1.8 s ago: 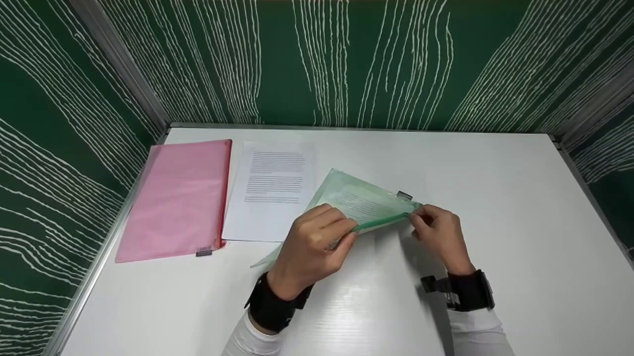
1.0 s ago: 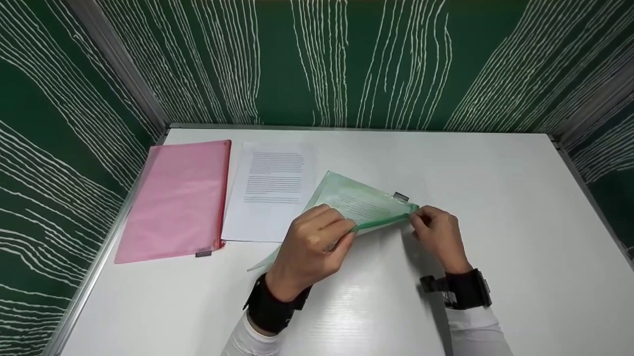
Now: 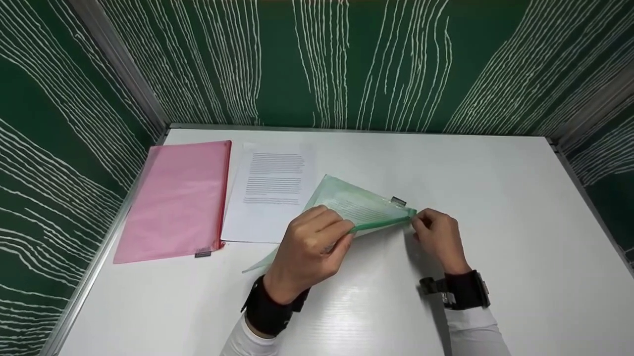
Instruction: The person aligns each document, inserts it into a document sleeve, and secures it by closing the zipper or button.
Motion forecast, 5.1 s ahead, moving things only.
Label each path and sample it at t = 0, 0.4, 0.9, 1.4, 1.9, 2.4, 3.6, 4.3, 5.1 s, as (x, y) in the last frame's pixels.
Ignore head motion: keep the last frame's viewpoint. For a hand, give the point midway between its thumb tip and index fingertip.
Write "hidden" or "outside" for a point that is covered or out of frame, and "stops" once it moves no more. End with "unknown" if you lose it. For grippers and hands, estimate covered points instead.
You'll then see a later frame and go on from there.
green zipper sleeve with document: (343, 212) (344, 213) (345, 213) (347, 214) (348, 215) (349, 217) (352, 220) (355, 221) (358, 220)
left hand: (366, 231) (365, 230) (361, 229) (361, 228) (361, 229) (361, 232) (365, 235) (360, 227) (390, 246)
right hand: (427, 219) (432, 218) (435, 219) (438, 219) (440, 219) (441, 220) (448, 220) (433, 214) (410, 222)

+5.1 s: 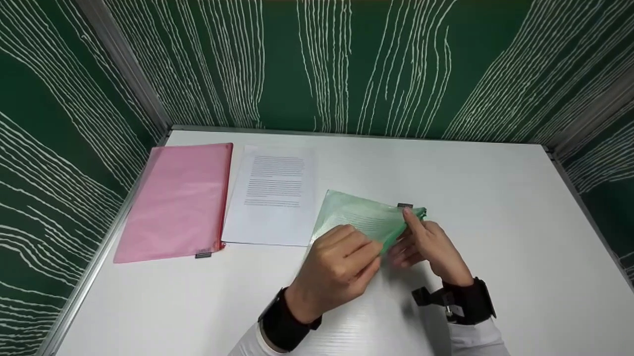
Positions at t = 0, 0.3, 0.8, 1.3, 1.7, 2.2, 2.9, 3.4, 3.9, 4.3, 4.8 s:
green zipper sleeve with document: (359, 222) (358, 233) (370, 235) (397, 218) (403, 201) (401, 202) (392, 176) (411, 175) (422, 181) (428, 187) (427, 192)
left hand: (391, 248) (407, 266) (422, 290) (374, 236) (339, 215) (349, 223) (341, 210) (374, 202) (396, 201) (400, 206) (401, 209)
right hand: (410, 225) (409, 228) (428, 224) (450, 204) (464, 198) (464, 196) (456, 216) (480, 220) (499, 220) (507, 223) (506, 228)

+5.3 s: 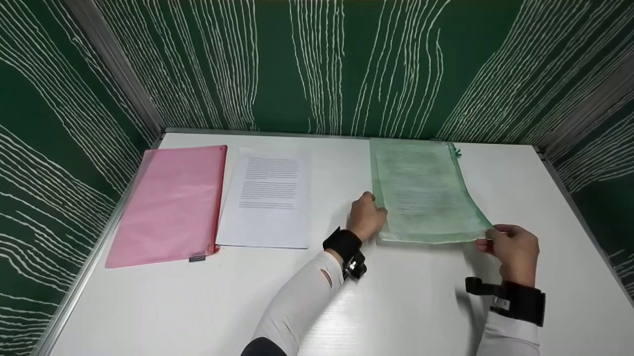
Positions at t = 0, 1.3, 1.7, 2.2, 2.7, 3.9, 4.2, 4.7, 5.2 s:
pink sleeve with red zipper: (173, 206) (173, 206) (173, 206) (173, 206) (173, 206) (174, 205) (174, 204) (188, 202) (257, 206)
left hand: (391, 201) (390, 209) (369, 217) (308, 219) (241, 232) (218, 244) (212, 234) (225, 219) (284, 231)
right hand: (500, 228) (489, 227) (447, 219) (370, 211) (304, 207) (289, 220) (289, 223) (287, 220) (302, 199)

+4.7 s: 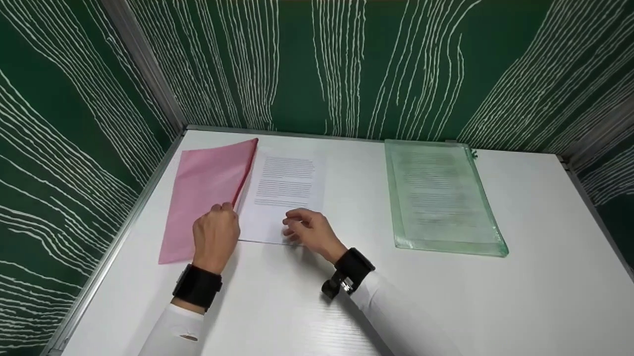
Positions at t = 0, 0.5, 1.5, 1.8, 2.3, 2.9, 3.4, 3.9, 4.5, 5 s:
pink sleeve with red zipper: (206, 196) (273, 203) (348, 215) (345, 217) (340, 225) stops
left hand: (240, 214) (297, 228) (372, 254) (373, 246) (374, 249) (374, 258) (380, 260) (387, 258) (384, 255) (385, 253)
right hand: (300, 219) (316, 199) (397, 204) (403, 224) (390, 254) (389, 260) (392, 261) (394, 257) (397, 256) (398, 253)

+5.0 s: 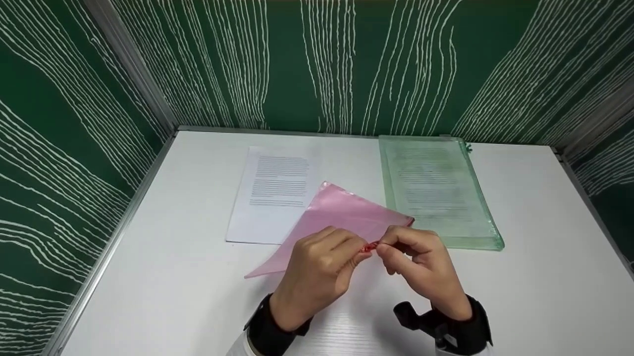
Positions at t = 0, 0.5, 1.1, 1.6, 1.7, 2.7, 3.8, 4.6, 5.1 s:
left hand: (381, 252) (381, 250) (379, 246) (375, 241) (374, 241) (370, 238) (365, 235) stops
right hand: (394, 251) (396, 249) (398, 244) (400, 244) (401, 243) (404, 242) (407, 238) (409, 235) (411, 234)

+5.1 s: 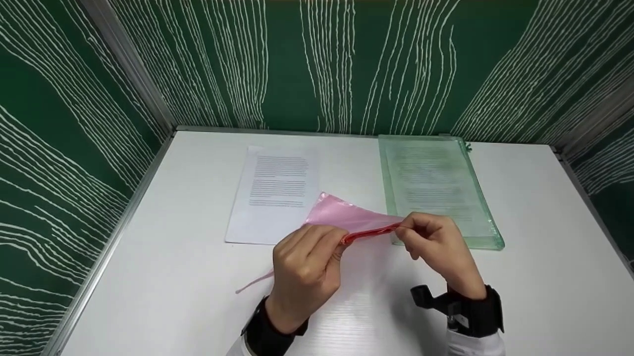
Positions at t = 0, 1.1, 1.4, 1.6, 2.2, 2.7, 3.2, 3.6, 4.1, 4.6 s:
left hand: (363, 234) (358, 232) (355, 232) (353, 230) (350, 229) (347, 230) (346, 229) (342, 228) stops
right hand: (412, 234) (417, 231) (416, 231) (417, 229) (418, 226) (419, 225) (421, 223) (423, 223) stops

